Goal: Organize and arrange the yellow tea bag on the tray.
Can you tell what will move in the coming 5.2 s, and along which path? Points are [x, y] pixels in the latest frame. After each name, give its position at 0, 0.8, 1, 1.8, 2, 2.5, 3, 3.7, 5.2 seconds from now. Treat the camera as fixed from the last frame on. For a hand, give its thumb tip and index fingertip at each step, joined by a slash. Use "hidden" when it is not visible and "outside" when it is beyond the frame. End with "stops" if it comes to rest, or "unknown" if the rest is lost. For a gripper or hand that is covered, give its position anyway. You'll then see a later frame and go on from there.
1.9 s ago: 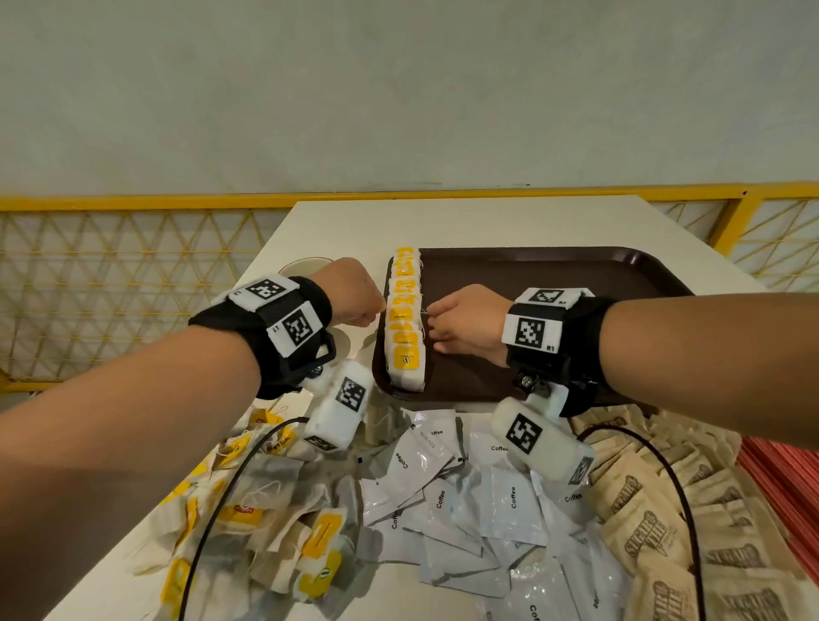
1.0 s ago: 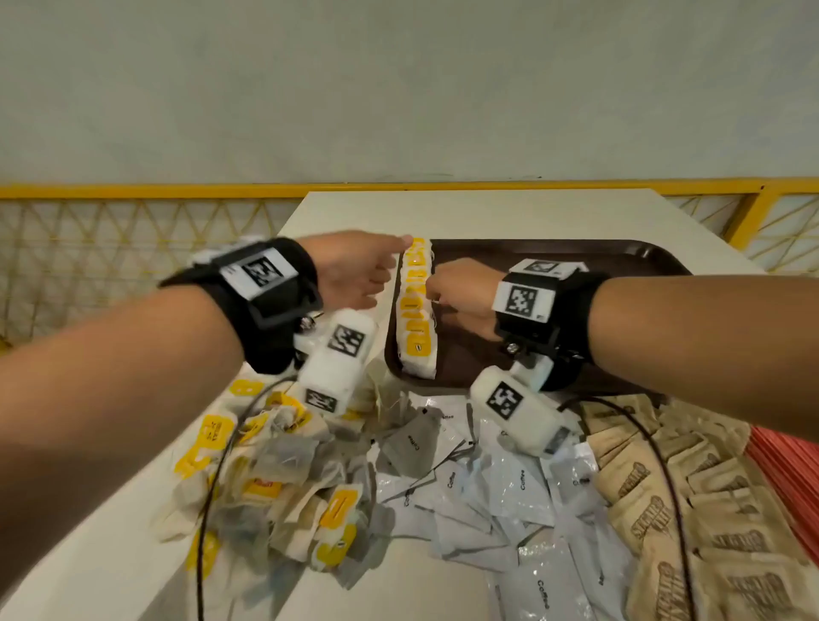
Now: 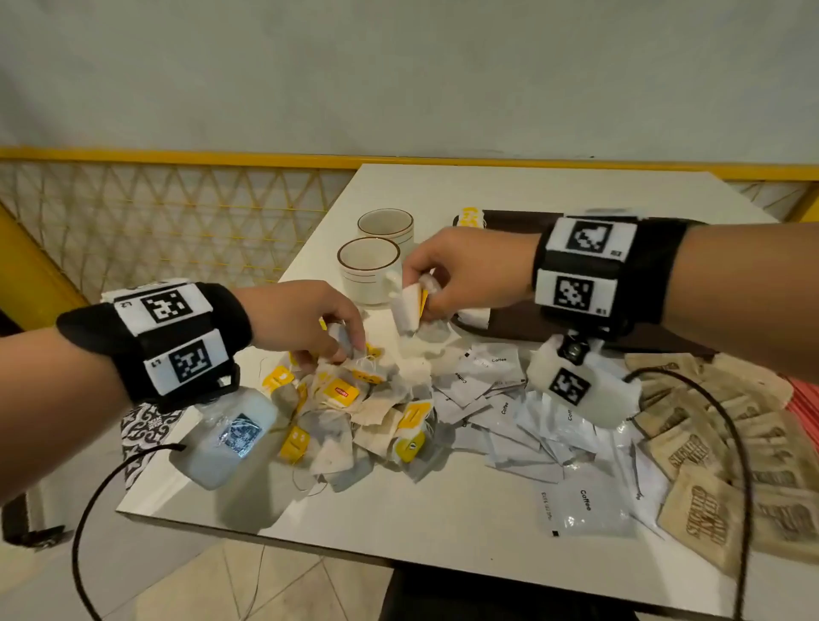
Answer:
stack of yellow-tagged tea bags: [340, 338] [351, 269] [426, 213] [643, 200] [648, 206] [600, 210] [584, 220] [610, 186] [629, 246]
handful of yellow-tagged tea bags: [412, 306] [412, 340] [492, 281] [698, 165] [695, 164] [619, 303] [663, 226] [667, 187] [687, 230]
left hand: [344, 356]/[364, 353] [368, 279]/[376, 265] [439, 197]/[434, 193] [678, 174]/[651, 178] [660, 194]/[642, 191] [606, 194]/[604, 182] [592, 195]/[586, 202] [606, 148]/[608, 165] [625, 207]/[667, 174]
right hand: [416, 311]/[404, 303] [397, 359]/[392, 331] [490, 278]/[463, 264] [704, 148]/[683, 146] [698, 152]/[660, 154] [609, 301]/[589, 305] [625, 208]/[616, 212] [626, 168]/[639, 163] [641, 223]/[636, 223]

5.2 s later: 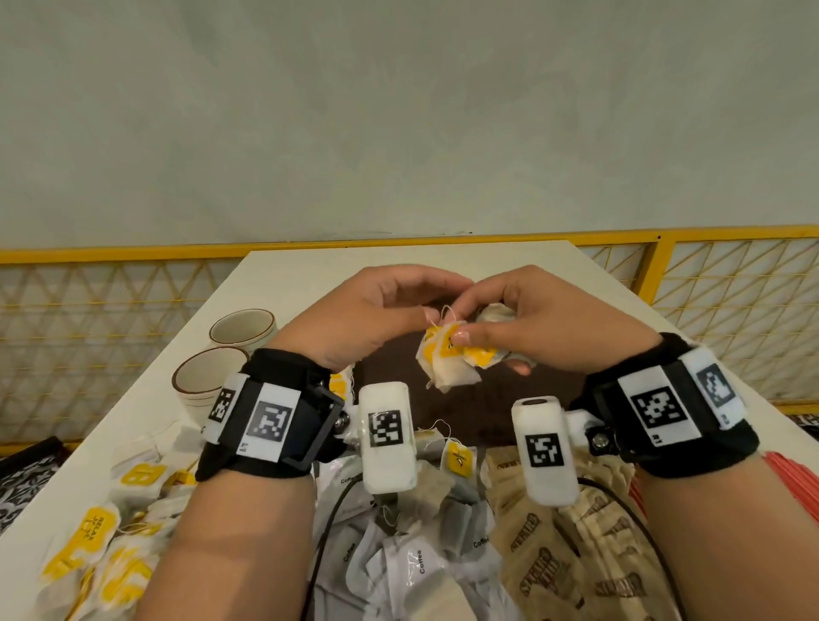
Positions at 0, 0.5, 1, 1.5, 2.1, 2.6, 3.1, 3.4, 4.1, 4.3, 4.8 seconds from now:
stack of yellow-tagged tea bags: [447, 355] [417, 296] [450, 296] [440, 298] [440, 310] [450, 318] [442, 317] [444, 316] [425, 308] [427, 301] [462, 303]
handful of yellow-tagged tea bags: [490, 337] [497, 300] [494, 292] [491, 294] [491, 307] [494, 307] [496, 299] [482, 307] [486, 311] [460, 323] [489, 311]
left hand: [440, 315]/[469, 282] [421, 296]/[421, 289] [430, 278]/[442, 278] [428, 276]/[438, 282] [428, 275]/[439, 281] [446, 287]/[459, 286] [452, 281]/[460, 305] [452, 293]/[453, 305] [421, 301]/[429, 295] [426, 293]/[415, 272] [434, 289]/[467, 283]
right hand: [451, 332]/[445, 333] [483, 284]/[482, 281] [467, 272]/[472, 271] [467, 273]/[474, 274] [455, 296]/[443, 261] [462, 291]/[459, 289] [470, 277]/[458, 265] [453, 282]/[446, 270] [475, 284]/[477, 291] [467, 303]/[463, 295] [465, 273]/[471, 276]

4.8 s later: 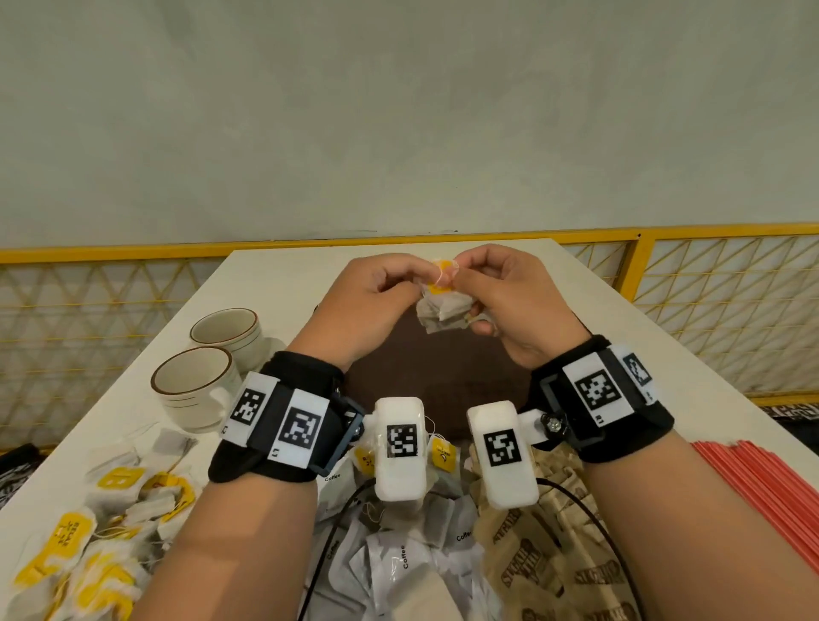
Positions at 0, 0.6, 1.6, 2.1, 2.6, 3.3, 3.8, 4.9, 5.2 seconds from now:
stack of yellow-tagged tea bags: [444, 300] [416, 298] [390, 321] [309, 296] [315, 306] [326, 312] [328, 316] [344, 322] [355, 286]
handful of yellow-tagged tea bags: [471, 307] [479, 289] hidden hidden hidden hidden hidden hidden hidden
small stack of yellow-tagged tea bags: [443, 458] [443, 458] [443, 458] [441, 458] [375, 466] [373, 425] [416, 437] [424, 383] [422, 330]
left hand: [416, 286]/[448, 280] [404, 288]/[419, 285] [386, 315]/[386, 275] [306, 287]/[297, 259] [312, 294]/[303, 269] [323, 299]/[317, 280] [323, 303]/[320, 283] [340, 308]/[336, 289] [354, 279]/[353, 262]
right hand: [446, 270]/[452, 272] [455, 281]/[470, 238] [427, 329]/[423, 311] [444, 453]/[444, 443] [375, 447]/[352, 432] [367, 411]/[359, 406] [414, 432]/[398, 410] [435, 371]/[408, 354] [423, 316]/[413, 306]

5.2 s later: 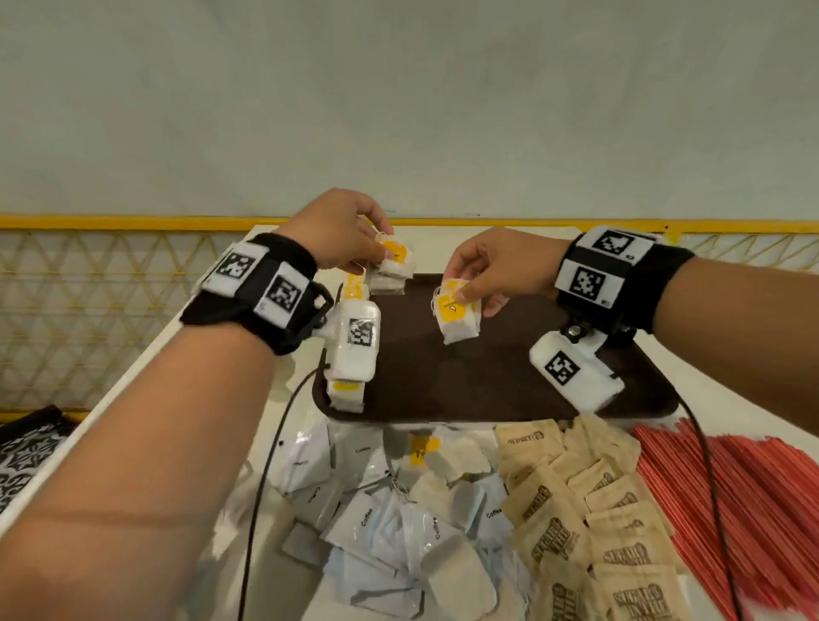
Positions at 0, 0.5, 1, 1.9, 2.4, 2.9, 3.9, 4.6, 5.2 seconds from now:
stack of yellow-tagged tea bags: [390, 264] [382, 258] [378, 267] [383, 272] [386, 272] [385, 276] [386, 279] [380, 281] [380, 283]
small stack of yellow-tagged tea bags: [456, 311] [402, 281] [383, 296] [384, 302] [384, 302] [383, 308] stops
left hand: [390, 257]/[390, 240] [384, 254]/[385, 252] [373, 274]/[383, 268] [377, 260]/[365, 260] [379, 274]/[374, 270] [378, 275]/[371, 273] [374, 294]/[374, 290] [374, 275]/[356, 269] [380, 289]/[357, 280]
right hand: [456, 298]/[447, 287] [403, 271]/[394, 263] [379, 268]/[381, 269] [392, 274]/[396, 271] [396, 279]/[400, 271] [396, 296]/[384, 292] [393, 285]/[388, 279] [404, 277]/[403, 275] [394, 281]/[391, 274]

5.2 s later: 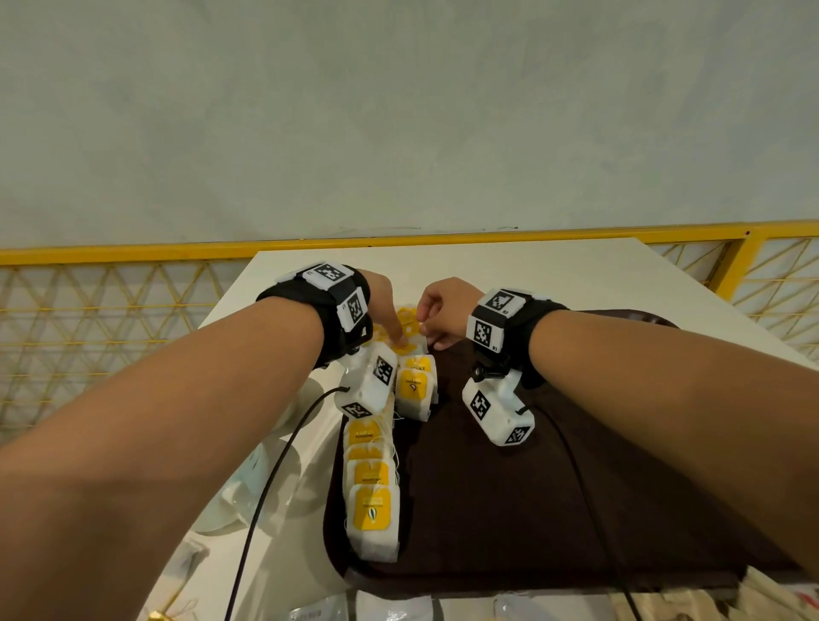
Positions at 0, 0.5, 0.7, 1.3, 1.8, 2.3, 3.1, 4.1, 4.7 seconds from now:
small stack of yellow-tagged tea bags: [415, 387] [415, 387] [415, 387] [415, 387] [415, 387] [415, 387] [415, 387] [419, 391] [420, 403]
left hand: [409, 342]/[378, 327] [411, 350]/[389, 330] [408, 342]/[395, 326] [395, 305]/[399, 299] [398, 305]/[404, 303] [394, 304]/[394, 300] [405, 339]/[394, 330] [404, 341]/[403, 336] [399, 353]/[399, 354]
right hand: [426, 329]/[422, 322] [425, 351]/[423, 330] [426, 347]/[422, 332] [424, 331]/[428, 324] [423, 334]/[424, 324] [433, 330]/[429, 325] [427, 354]/[425, 349] [421, 364]/[416, 361] [427, 418]/[430, 391]

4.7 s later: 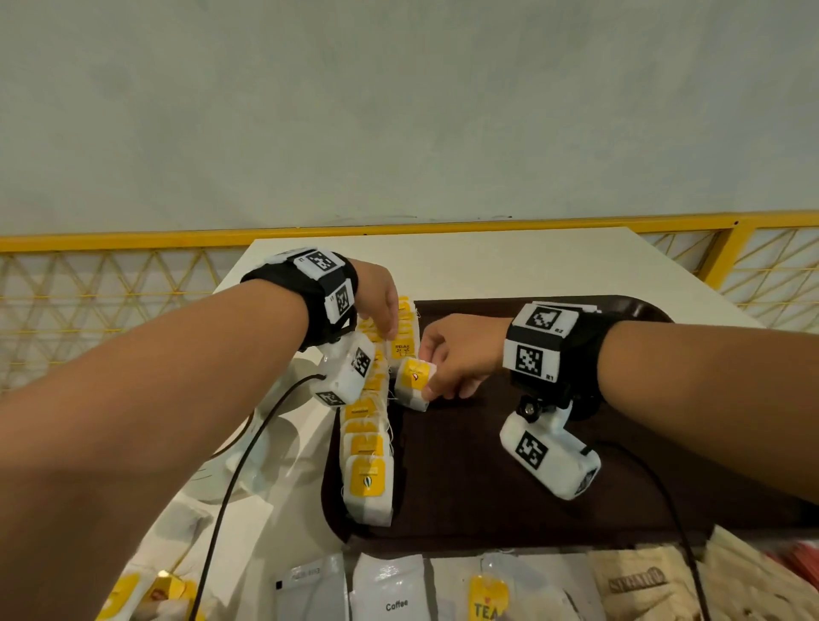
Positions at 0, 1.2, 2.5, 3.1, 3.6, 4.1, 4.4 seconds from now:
tea bag with yellow TEA tag: [488, 597] [488, 597] [475, 578] [467, 573] [427, 520] [442, 520] [437, 528]
bunch of white tea bags: [540, 602] [540, 602] [510, 616] outside outside outside outside
left hand: [394, 336]/[394, 336] [370, 297]/[358, 297] outside/[500, 585] outside/[489, 600] [450, 544]/[453, 535] [451, 580]/[468, 556] [449, 593]/[463, 572]
right hand: [420, 396]/[423, 370] [419, 341]/[414, 345] outside/[489, 593] outside outside outside outside

